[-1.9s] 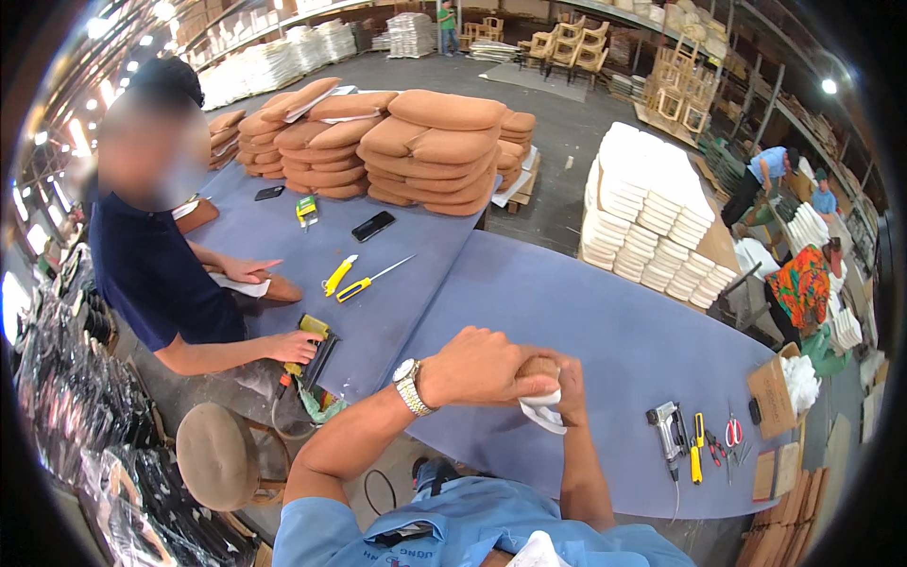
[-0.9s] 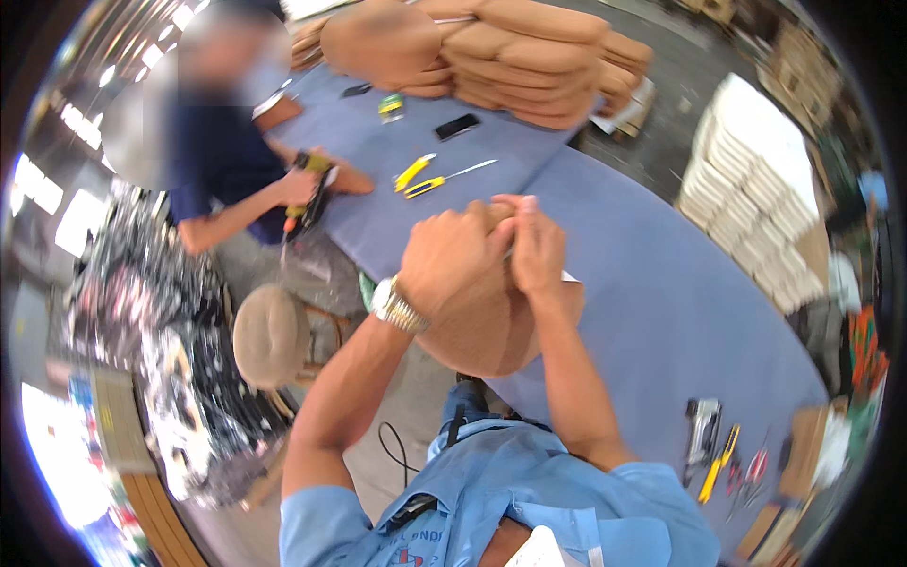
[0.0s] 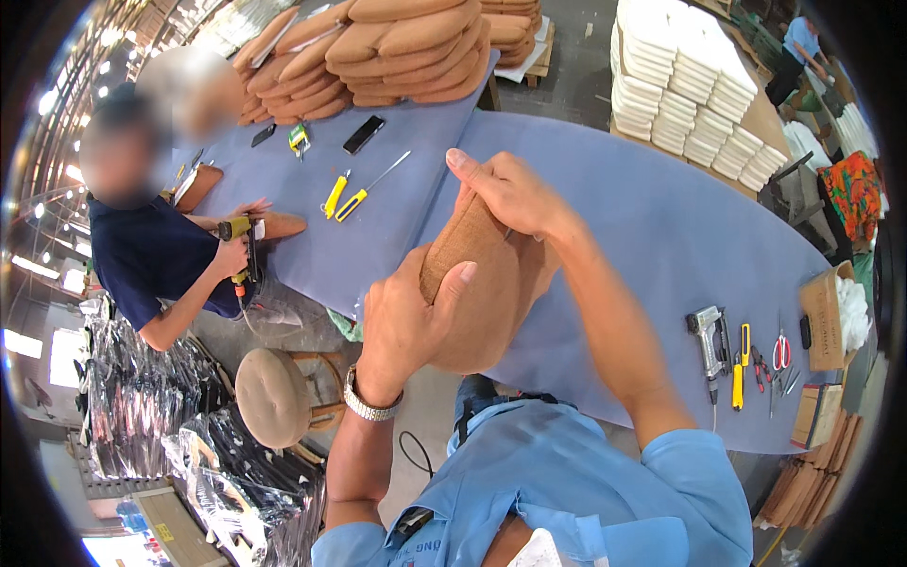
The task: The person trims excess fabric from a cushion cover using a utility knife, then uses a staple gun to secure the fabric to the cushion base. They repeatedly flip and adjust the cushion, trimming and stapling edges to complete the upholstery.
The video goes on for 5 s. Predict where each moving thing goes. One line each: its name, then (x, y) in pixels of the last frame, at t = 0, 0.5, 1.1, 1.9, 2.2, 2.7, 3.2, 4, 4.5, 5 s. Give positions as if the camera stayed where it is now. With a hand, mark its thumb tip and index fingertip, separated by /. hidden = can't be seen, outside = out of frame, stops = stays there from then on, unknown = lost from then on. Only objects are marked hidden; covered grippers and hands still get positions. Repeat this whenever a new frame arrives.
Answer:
brown fabric-covered cushion: (489, 291) (454, 279) (434, 303) (486, 279) (460, 289) (435, 284) (452, 259) (530, 336) (493, 284) (513, 278)
left hand: (470, 268)/(436, 248) (424, 276)/(407, 240) (395, 269)/(368, 250) (403, 367)/(434, 354) (425, 275)/(433, 237) (428, 254)/(381, 223) (485, 332)/(451, 303) (432, 280)/(428, 267) (470, 289)/(470, 273) (476, 282)/(486, 285)
right hand: (455, 153)/(469, 206) (448, 180)/(440, 187) (488, 271)/(497, 218) (505, 111)/(473, 166) (446, 182)/(429, 214) (398, 171)/(384, 191) (433, 137)/(419, 165) (660, 357)/(637, 366) (516, 354)/(524, 307) (524, 235)/(529, 223)

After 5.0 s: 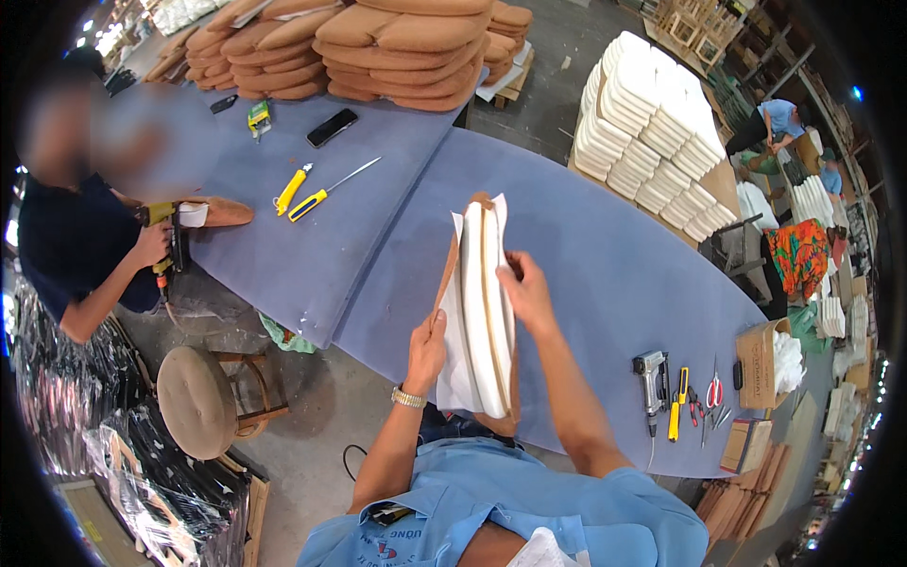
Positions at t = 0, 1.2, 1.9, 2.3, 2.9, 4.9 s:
brown fabric-covered cushion: (479, 312) (495, 270) (466, 257) (466, 266) (467, 276) (494, 277)
left hand: (442, 313)/(448, 315) (475, 207)/(486, 206) (449, 236)/(461, 234) (445, 246)/(456, 242) (466, 178)/(484, 182) (506, 235)/(513, 212)
right hand: (498, 271)/(502, 258) (490, 201)/(501, 220) (509, 202)/(485, 214) (456, 222)/(449, 218) (451, 232)/(460, 213) (636, 359)/(654, 353)

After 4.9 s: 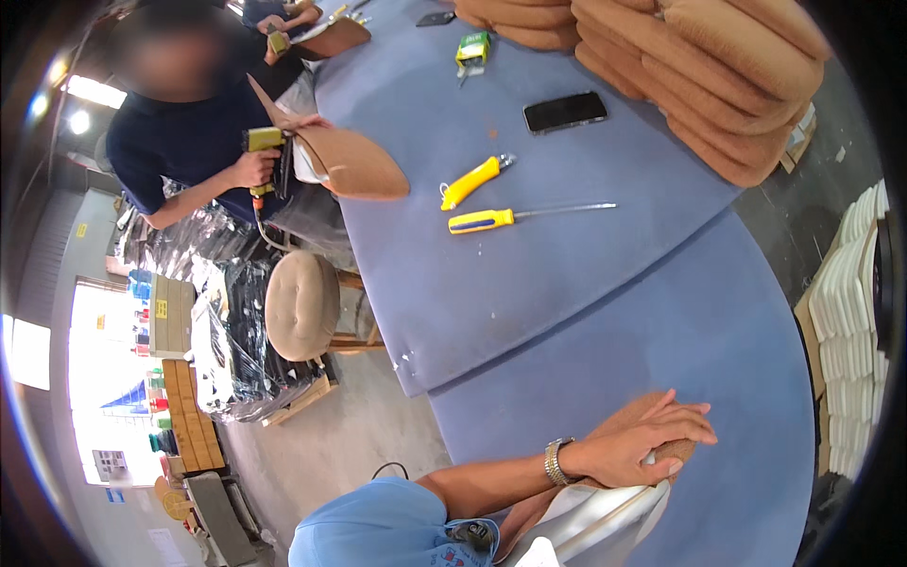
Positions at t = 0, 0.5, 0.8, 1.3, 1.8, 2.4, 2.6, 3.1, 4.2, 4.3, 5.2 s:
brown fabric-covered cushion: (609, 507) (613, 505) (598, 504) (610, 500) (603, 499) (613, 484) (611, 487) (619, 486) (524, 482) (526, 463) outside
silver pneumatic staple gun: hidden hidden (685, 542) (694, 532) (659, 532) (673, 513) (671, 509) (687, 501) outside stops
left hand: (672, 470)/(709, 440) (669, 466)/(711, 432) (659, 464)/(701, 429) (651, 465)/(690, 418) (641, 466)/(693, 418) (690, 395)/(702, 418) (703, 391)/(684, 430) (703, 393)/(677, 414) (564, 340)/(576, 356) (541, 345)/(550, 351) outside
right hand: outside outside (675, 553)/(694, 553) (677, 536)/(718, 469) (639, 545)/(684, 476) (644, 535)/(695, 455) (640, 534)/(694, 455) (654, 529)/(706, 440) (600, 534)/(593, 534) (584, 524)/(567, 524) outside

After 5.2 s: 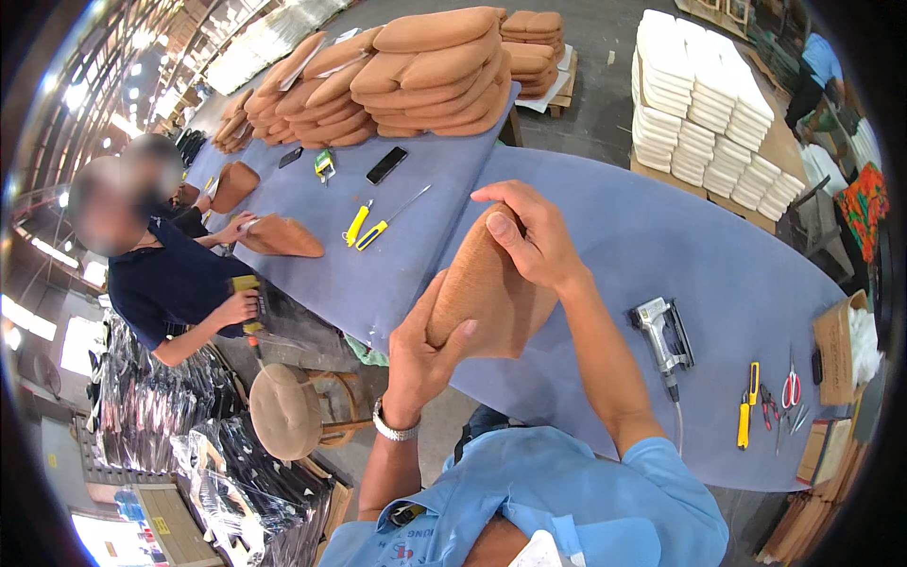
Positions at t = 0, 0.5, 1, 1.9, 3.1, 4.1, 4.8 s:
brown fabric-covered cushion: (489, 291) (532, 265) (490, 323) (518, 335) (534, 344) (528, 328) (533, 331)
left hand: (479, 321)/(444, 272) (536, 298)/(505, 244) (458, 385)/(440, 323) (481, 384)/(461, 350) (522, 402)/(514, 352) (546, 358)/(540, 319) (547, 370)/(546, 323)
right hand: (489, 214)/(485, 201) (537, 178)/(533, 218) (547, 242)/(531, 267) (583, 258)/(588, 268) (597, 294)/(600, 289) (614, 270)/(603, 285) (631, 283)/(617, 293)

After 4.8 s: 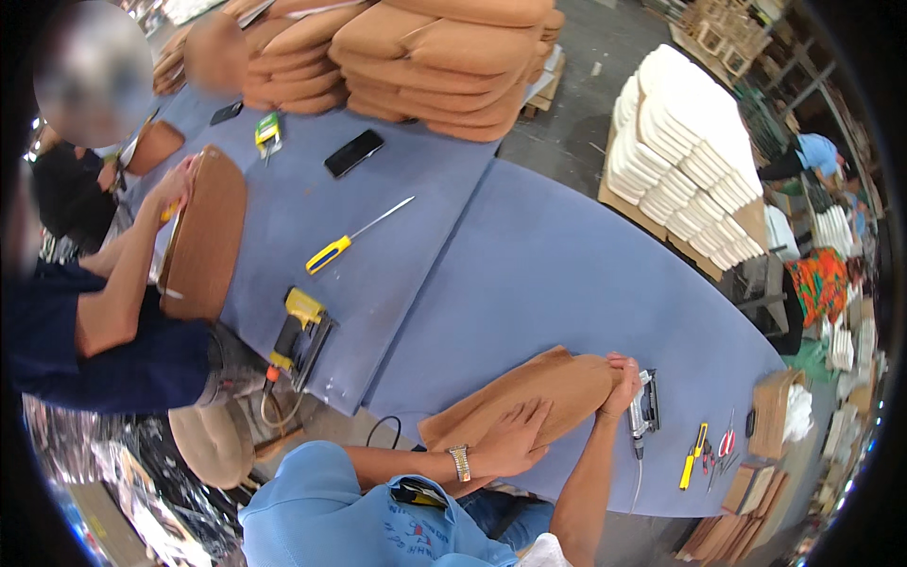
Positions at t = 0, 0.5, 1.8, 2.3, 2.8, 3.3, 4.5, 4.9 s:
brown fabric-covered cushion: (527, 401) (522, 398) (515, 400) (519, 401) (517, 406) (576, 377) (595, 410) (601, 385)
left hand: (546, 449)/(547, 400) (520, 451)/(518, 400) (463, 455)/(439, 415) (470, 454)/(445, 413) (459, 476)/(433, 437) (530, 438)/(512, 399) (643, 373)/(646, 354) (640, 307)/(634, 326)
right hand: (632, 362)/(614, 368) (625, 344)/(609, 352) (632, 384)/(635, 379) (542, 387)/(539, 386) (625, 417)/(629, 409) (622, 413)/(627, 406) (646, 381)/(659, 370) (618, 385)/(643, 368)

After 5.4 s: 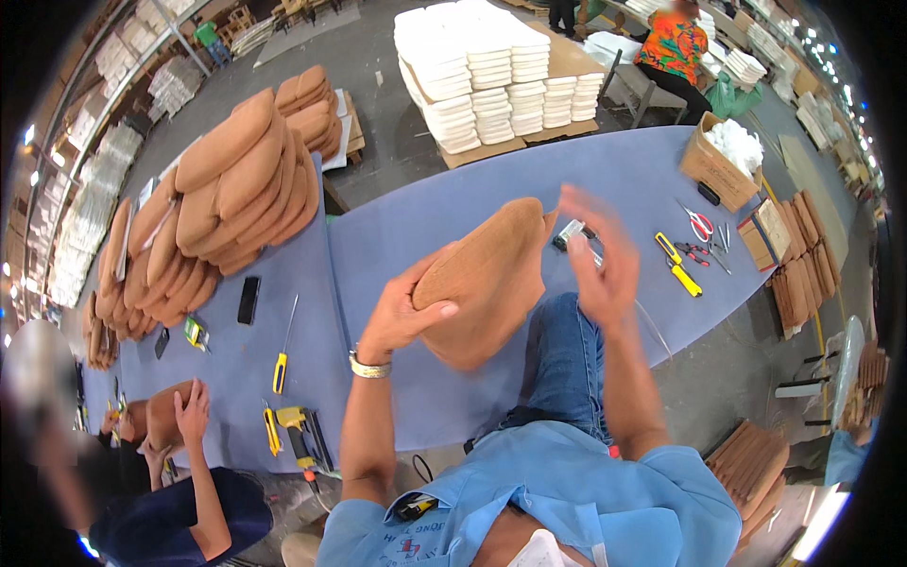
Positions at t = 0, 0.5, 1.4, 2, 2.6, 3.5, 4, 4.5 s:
brown fabric-covered cushion: (485, 283) (468, 309) (468, 318) (445, 320) (498, 335) (482, 329) (489, 308) (487, 314)
left hand: (462, 306)/(453, 249) (455, 339)/(439, 275) (464, 326)/(444, 286) (406, 282)/(425, 274) (467, 338)/(453, 316) (473, 311)/(473, 310) (453, 256)/(434, 245) (468, 275)/(432, 256)
right hand: (555, 251)/(552, 213) (482, 300)/(473, 251) (515, 302)/(499, 263) (436, 340)/(405, 265) (527, 315)/(502, 315) (482, 319)/(490, 290) (471, 261)/(458, 235) (455, 252)/(448, 246)

